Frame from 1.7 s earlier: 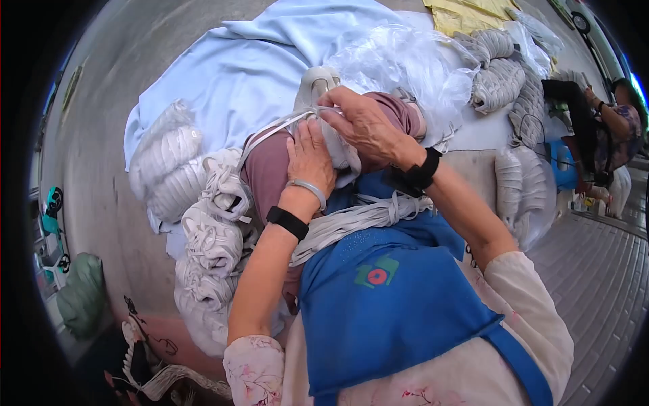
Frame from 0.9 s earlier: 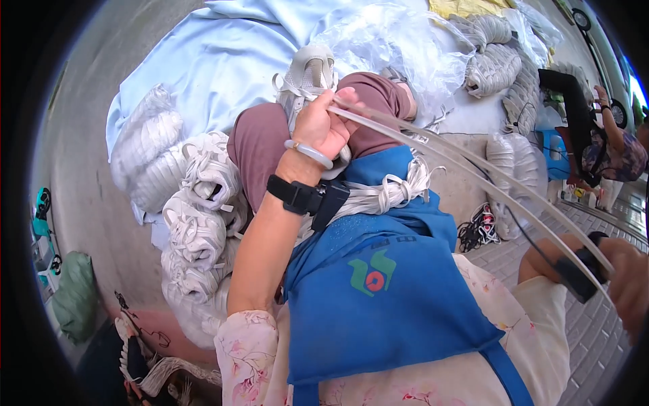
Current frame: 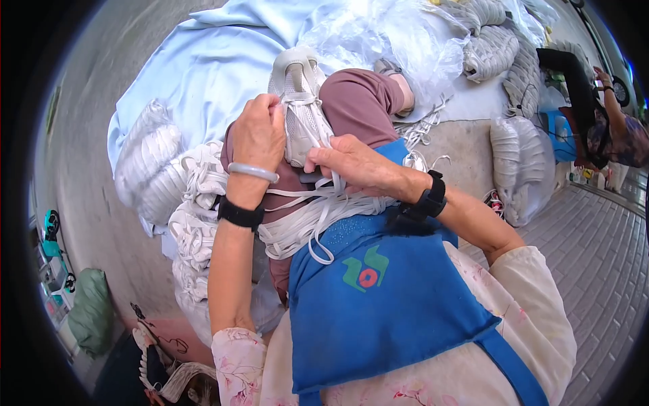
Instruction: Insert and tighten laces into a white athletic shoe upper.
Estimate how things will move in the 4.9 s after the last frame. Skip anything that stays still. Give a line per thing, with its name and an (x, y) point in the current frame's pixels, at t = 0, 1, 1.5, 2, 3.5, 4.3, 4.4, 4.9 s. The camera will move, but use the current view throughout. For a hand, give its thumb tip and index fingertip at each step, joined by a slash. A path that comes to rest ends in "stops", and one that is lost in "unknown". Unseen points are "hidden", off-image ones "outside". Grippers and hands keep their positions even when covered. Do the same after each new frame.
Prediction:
flat white shoelace: (320, 142) (317, 135) (315, 146) (301, 157) (317, 150) stops
left hand: (283, 106)/(280, 106) (289, 100)/(285, 99) (276, 100)/(277, 102) (306, 121)/(314, 128) (318, 135)/(320, 142) stops
right hand: (316, 154)/(316, 172) (309, 154)/(308, 171) (307, 162)/(311, 188) (317, 200)/(328, 190) (313, 106)/(314, 98) (324, 98)/(327, 92) (327, 94)/(330, 88) (320, 98)/(324, 91)

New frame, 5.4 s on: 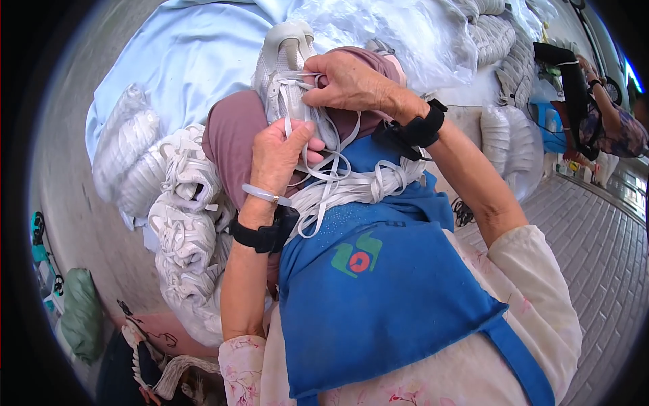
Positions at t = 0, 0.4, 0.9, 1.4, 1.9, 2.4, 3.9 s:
flat white shoelace: (305, 137) (306, 134) (304, 122) (292, 131) (237, 95) (234, 128) (284, 196)
left hand: (312, 123)/(313, 131) (312, 127)/(312, 133) (309, 134)/(308, 140) (288, 145)/(291, 160) (196, 127)/(212, 136) (92, 199)/(100, 210) (292, 269)/(306, 284)
right hand: (309, 94)/(316, 86) (318, 76)/(321, 73) (314, 79)/(312, 81) (314, 118)/(331, 109) (312, 84)/(323, 81) (342, 73)/(346, 60) (348, 102)/(334, 121)

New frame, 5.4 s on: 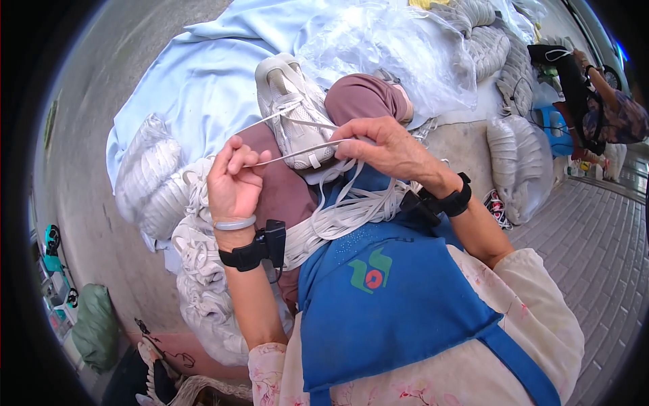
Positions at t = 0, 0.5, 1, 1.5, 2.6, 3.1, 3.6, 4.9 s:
flat white shoelace: (289, 137) (288, 112) (293, 108) (290, 114) (293, 111) (290, 108) (281, 107) (291, 104)
left hand: (227, 144)/(237, 142) (120, 299)/(115, 291) (117, 345)/(113, 333) (263, 138)/(263, 128) (243, 129)/(241, 112) (266, 135)/(267, 138) (261, 120)/(261, 123) (269, 118)/(268, 121)
right hand: (347, 146)/(335, 142) (395, 114)/(392, 121) (427, 85)/(426, 85) (338, 116)/(343, 115) (353, 82)/(362, 82) (333, 118)/(333, 126) (310, 100)/(304, 98) (314, 109)/(316, 97)

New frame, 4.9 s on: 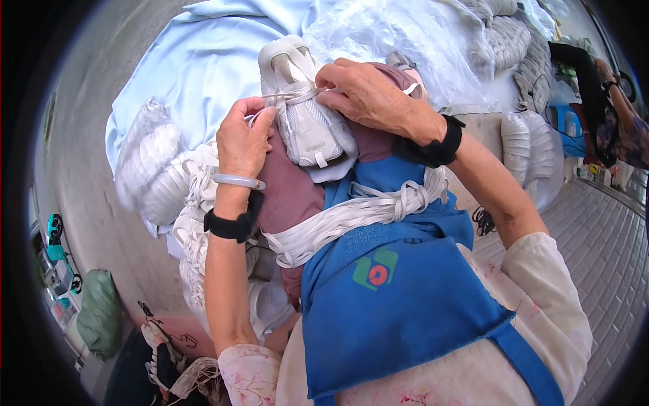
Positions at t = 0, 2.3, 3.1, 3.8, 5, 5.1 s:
white athletic shoe upper: (304, 108) (299, 78) (291, 78) (289, 78) (306, 99) (302, 103)
flat white shoelace: (296, 94) (367, 88) (361, 74) (362, 73) (333, 167) (330, 171)
left hand: (271, 109)/(270, 112) (293, 123)/(281, 109) (270, 115)/(260, 108) (280, 115)/(271, 106) (307, 120)/(328, 134) (306, 121)/(328, 134)
right hand: (322, 101)/(324, 87) (280, 125)/(283, 119) (276, 112)/(281, 102) (279, 116)/(281, 108) (343, 305)/(351, 295) (342, 312)/(347, 301)

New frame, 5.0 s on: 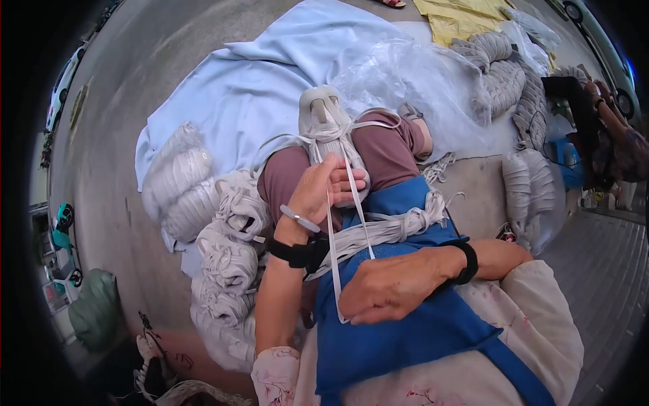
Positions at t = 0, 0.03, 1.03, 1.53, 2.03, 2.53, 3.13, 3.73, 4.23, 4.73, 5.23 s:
flat white shoelace: (350, 188) (348, 191) (337, 198) (345, 188) (335, 204) (325, 169) (329, 171) (337, 179) (324, 168) (338, 187) (325, 148)
left hand: (331, 155)/(347, 169) (330, 156)/(346, 169) (310, 147)/(306, 146) (304, 143)/(307, 142) (334, 158)/(339, 169) (337, 171)/(340, 182) (326, 188)/(324, 201) (347, 196)/(347, 206) (316, 193)/(315, 193) (359, 215)/(359, 242) (186, 260)/(197, 275)
right hand: (353, 292)/(360, 286) (352, 300)/(356, 293) (360, 248)/(362, 257) (381, 238)/(382, 257) (340, 276)/(353, 267) (343, 138)/(342, 133) (347, 137)/(350, 135) (341, 157)/(322, 142) (345, 161)/(346, 149) (343, 168)/(347, 177) (383, 139)/(384, 150)

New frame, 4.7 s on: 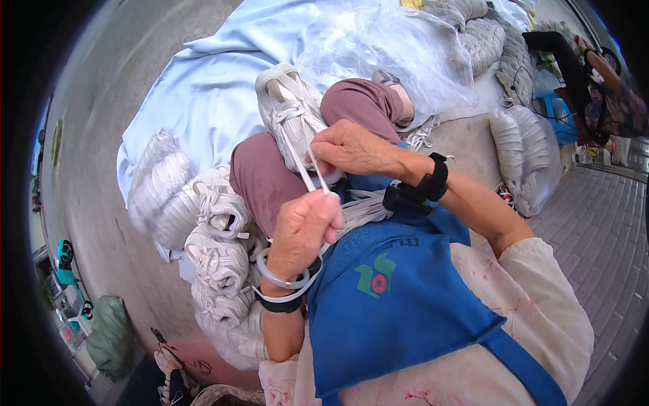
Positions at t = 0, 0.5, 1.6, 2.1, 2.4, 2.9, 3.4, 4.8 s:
flat white shoelace: (307, 167) (289, 127) (306, 120) (293, 107) (297, 104) (304, 116) (293, 125) (304, 122)
left hand: (330, 196)/(336, 225) (171, 270)/(184, 283) (261, 148)/(262, 140) (273, 143)/(273, 146) (271, 144)/(271, 149) (267, 136)/(265, 143) (267, 134)/(267, 146) (266, 146)/(267, 144)
right hand: (312, 146)/(319, 154) (352, 108)/(356, 120) (387, 102)/(389, 108) outside (440, 2)/(415, 23) (411, 93)/(408, 88) (320, 125)/(325, 121) (377, 149)/(376, 143)

